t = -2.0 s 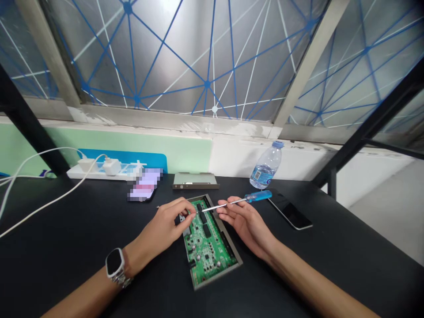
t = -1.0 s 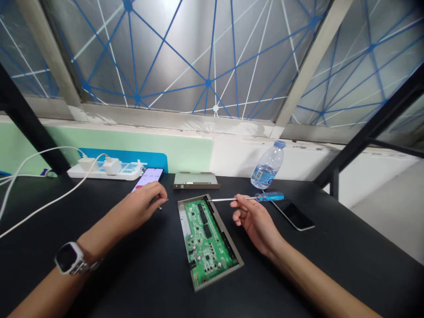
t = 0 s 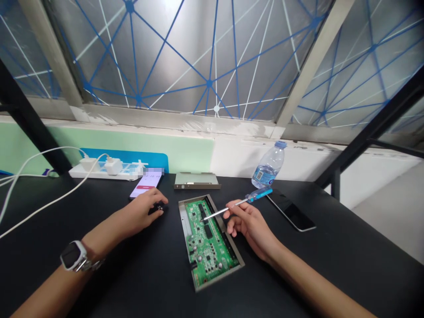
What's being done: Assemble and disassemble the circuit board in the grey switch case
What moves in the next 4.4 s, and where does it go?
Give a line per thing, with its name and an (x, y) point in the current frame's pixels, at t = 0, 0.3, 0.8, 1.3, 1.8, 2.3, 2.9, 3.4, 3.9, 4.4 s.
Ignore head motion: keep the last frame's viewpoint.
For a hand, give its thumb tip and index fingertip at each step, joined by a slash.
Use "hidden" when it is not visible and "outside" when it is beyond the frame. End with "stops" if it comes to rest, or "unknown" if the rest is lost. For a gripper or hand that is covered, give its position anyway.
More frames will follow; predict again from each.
blue-handled screwdriver: (241, 203) (241, 203) (242, 203) (251, 199) (240, 161) (200, 158) (199, 165) stops
left hand: (162, 209)/(168, 206) (161, 207)/(165, 210) (174, 201)/(177, 198) (192, 197)/(196, 200) (206, 198)/(211, 188) (197, 194)/(201, 192) (195, 197)/(200, 199) (195, 197)/(199, 199) (195, 197)/(200, 199) (191, 199)/(200, 199)
right hand: (229, 203)/(229, 208) (229, 204)/(228, 209) (229, 204)/(229, 210) (239, 198)/(238, 207) (222, 169)/(223, 175) (195, 157)/(191, 164) (195, 168)/(195, 177) (194, 169)/(194, 169) (196, 163)/(205, 164) (194, 165)/(203, 165)

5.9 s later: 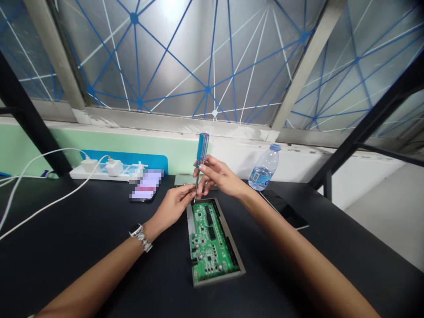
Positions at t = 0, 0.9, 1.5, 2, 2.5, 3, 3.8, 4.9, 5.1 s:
left hand: (197, 193)/(203, 188) (198, 193)/(199, 192) (201, 193)/(202, 198) (195, 193)/(197, 193) (203, 193)/(201, 198) (202, 196)/(205, 195) (203, 192)/(201, 200) (202, 195)/(203, 195) (196, 194)/(197, 190)
right hand: (199, 167)/(199, 167) (191, 176)/(191, 181) (188, 177)/(190, 183) (193, 177)/(194, 180) (187, 179)/(189, 185) (193, 181)/(197, 183) (189, 181)/(189, 182) (192, 183)/(196, 185) (196, 179)/(195, 181)

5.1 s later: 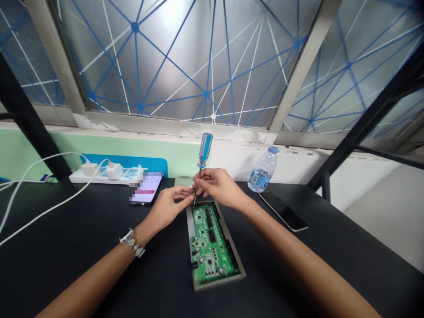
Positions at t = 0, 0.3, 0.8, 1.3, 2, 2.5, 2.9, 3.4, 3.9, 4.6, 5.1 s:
blue-handled screwdriver: (201, 169) (225, 175) (235, 194) (236, 196) (232, 195) (232, 198) (233, 199) (233, 200) (233, 200) (241, 196) (233, 217)
small screw: hidden (193, 208) (195, 216) (198, 212) (195, 207) (184, 203) hidden hidden hidden hidden hidden
left hand: (195, 197)/(197, 193) (188, 208)/(190, 207) (190, 218)/(192, 220) (191, 215)/(193, 215) (187, 211)/(189, 212) (178, 203)/(181, 204) (163, 205)/(163, 210) (160, 206)/(160, 213) (161, 212)/(166, 215) (202, 203)/(204, 204) (194, 202)/(201, 203)
right hand: (196, 182)/(195, 184) (216, 180)/(217, 184) (216, 200)/(229, 197) (219, 200)/(230, 199) (220, 199)/(224, 197) (222, 196)/(223, 203) (220, 198)/(221, 205) (219, 199)/(220, 206) (219, 200)/(220, 205) (232, 195)/(238, 204) (230, 213)/(236, 221)

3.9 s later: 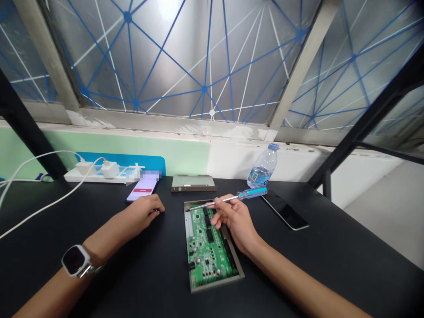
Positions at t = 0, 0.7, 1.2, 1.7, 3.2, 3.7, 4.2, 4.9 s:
blue-handled screwdriver: (231, 200) (239, 195) (231, 216) (220, 193) stops
green circuit board: (210, 245) (210, 245) (210, 245) (208, 243) (193, 220) (196, 213) (199, 204) (204, 196)
left hand: (157, 211)/(163, 214) (199, 201)/(202, 202) (192, 201)/(199, 202) (192, 199)/(195, 200) (186, 188)/(194, 189) (196, 197)/(191, 180) (186, 188)/(184, 176) (183, 202)/(175, 212)
right hand: (217, 198)/(218, 204) (230, 193)/(236, 203) (229, 212)/(235, 220) (210, 222)/(220, 226) (195, 204)/(203, 219) (208, 207)/(212, 220) (213, 206)/(217, 214) (227, 192)/(225, 224)

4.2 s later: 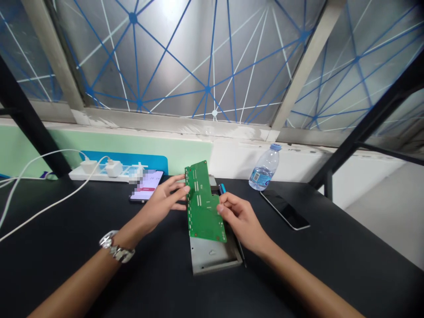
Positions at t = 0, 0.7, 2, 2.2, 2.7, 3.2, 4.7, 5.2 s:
green circuit board: (203, 203) (207, 195) (202, 209) (199, 213) (204, 222) (212, 214) (201, 213) (204, 209)
left hand: (190, 187)/(188, 176) (188, 201)/(179, 210) (193, 199)/(198, 204) (194, 201)/(200, 205) (204, 215)/(199, 226) (191, 191)/(190, 206) (191, 193)/(188, 188) (197, 197)/(196, 190)
right hand: (217, 205)/(221, 213) (231, 192)/(229, 223) (214, 204)/(219, 215) (213, 202)/(218, 207) (205, 222)/(210, 221) (215, 219)/(205, 212) (220, 209)/(217, 187) (221, 235)/(220, 182)

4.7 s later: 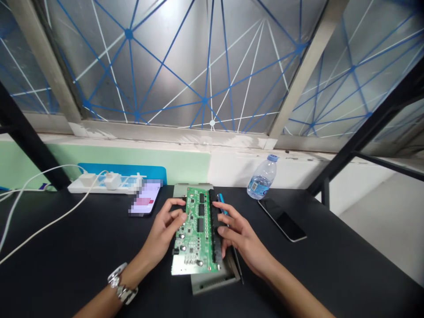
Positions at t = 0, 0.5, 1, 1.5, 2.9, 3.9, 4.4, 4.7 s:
green circuit board: (198, 231) (201, 226) (197, 227) (194, 225) (193, 230) (203, 221) (210, 224) (214, 228)
left hand: (188, 213)/(185, 205) (194, 216)/(193, 205) (203, 231)/(194, 203) (200, 225)/(191, 203) unknown
right hand: (217, 229)/(214, 203) (217, 259)/(216, 202) (207, 283)/(206, 222) (206, 276)/(208, 267) (207, 288)/(205, 283) (216, 227)/(217, 223) (221, 228)/(215, 213) (231, 219)/(216, 211)

